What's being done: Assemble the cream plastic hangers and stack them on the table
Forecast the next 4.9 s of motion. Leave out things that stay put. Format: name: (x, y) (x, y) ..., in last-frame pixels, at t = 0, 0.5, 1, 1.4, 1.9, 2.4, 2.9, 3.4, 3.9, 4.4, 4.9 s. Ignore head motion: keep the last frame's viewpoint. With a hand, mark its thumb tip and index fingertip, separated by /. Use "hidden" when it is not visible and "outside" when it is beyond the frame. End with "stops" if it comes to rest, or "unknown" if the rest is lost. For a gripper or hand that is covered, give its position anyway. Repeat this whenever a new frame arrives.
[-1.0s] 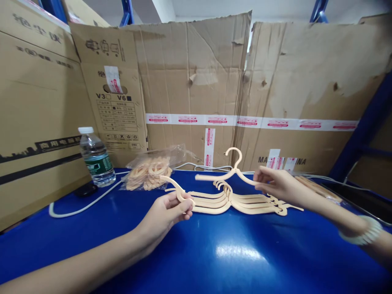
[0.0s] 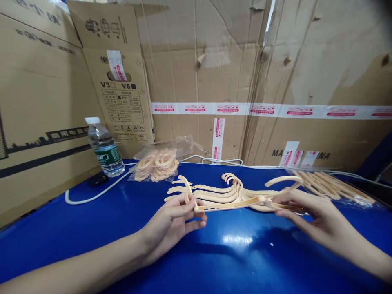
cream folding plastic hanger: (260, 200) (252, 214) (252, 193) (264, 176) (249, 205) (245, 205) (237, 184) (234, 179) stops
cream plastic hanger end piece: (189, 191) (183, 190) (173, 192) (187, 184) (183, 204) (178, 206) (184, 187) (184, 181) stops
stack of cream plastic hangers: (238, 194) (238, 194) (238, 194) (238, 194) (238, 194) (242, 194) (236, 178) (232, 173) stops
left hand: (200, 201)/(198, 206) (200, 201)/(188, 206) (196, 198)/(186, 200) (218, 254)/(231, 251) (219, 274)/(230, 230) (222, 269)/(218, 211) (216, 221)/(213, 189) (215, 212)/(211, 183) (215, 249)/(226, 216) (215, 244)/(225, 218) (211, 245)/(224, 218)
right hand: (277, 210)/(271, 206) (276, 217)/(274, 220) (272, 218)/(268, 213) (282, 205)/(282, 203) (282, 218)/(280, 220) (260, 222)/(254, 193) (245, 194)/(242, 178) (242, 188)/(241, 174) (272, 200)/(268, 199) (274, 196)/(278, 203) (280, 184)/(276, 184)

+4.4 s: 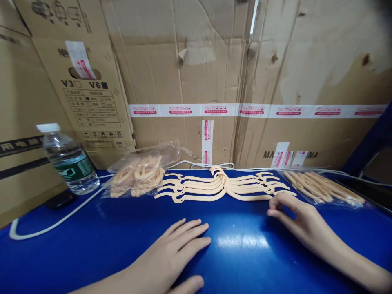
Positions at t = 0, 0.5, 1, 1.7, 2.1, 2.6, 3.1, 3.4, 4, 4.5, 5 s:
cream folding plastic hanger: (225, 189) (225, 189) (225, 189) (225, 189) (226, 190) (227, 185) (232, 181) (216, 201) (214, 199) (214, 195) (224, 269)
cream plastic hanger end piece: (172, 196) (172, 196) (172, 196) (172, 196) (172, 196) (170, 197) (169, 198) (189, 221) (176, 217) (178, 217) (194, 210)
left hand: (204, 283)/(216, 243) (200, 282)/(215, 243) (200, 283)/(214, 247) (197, 269)/(209, 241) (191, 241)/(201, 228) (186, 217)/(188, 215) (183, 217)/(178, 198) (190, 233)/(188, 200) (188, 220)/(186, 216) (190, 222)/(187, 213) (201, 224)/(189, 199)
right hand: (269, 207)/(274, 214) (275, 192)/(270, 191) (275, 186)/(273, 188) (267, 198)/(260, 194) (266, 198)/(261, 196) (270, 204)/(272, 208) (280, 206)/(281, 205) (269, 224)/(269, 227) (284, 222)/(260, 213) (269, 217)/(260, 201) (260, 219)/(262, 210)

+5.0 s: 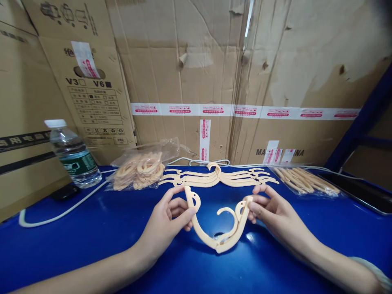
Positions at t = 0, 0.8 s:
cream folding plastic hanger: (219, 243) (221, 235)
cream plastic hanger end piece: (193, 201) (213, 200)
left hand: (200, 207)/(189, 189) (209, 236)/(213, 212)
right hand: (249, 202)/(252, 196) (244, 246)/(225, 216)

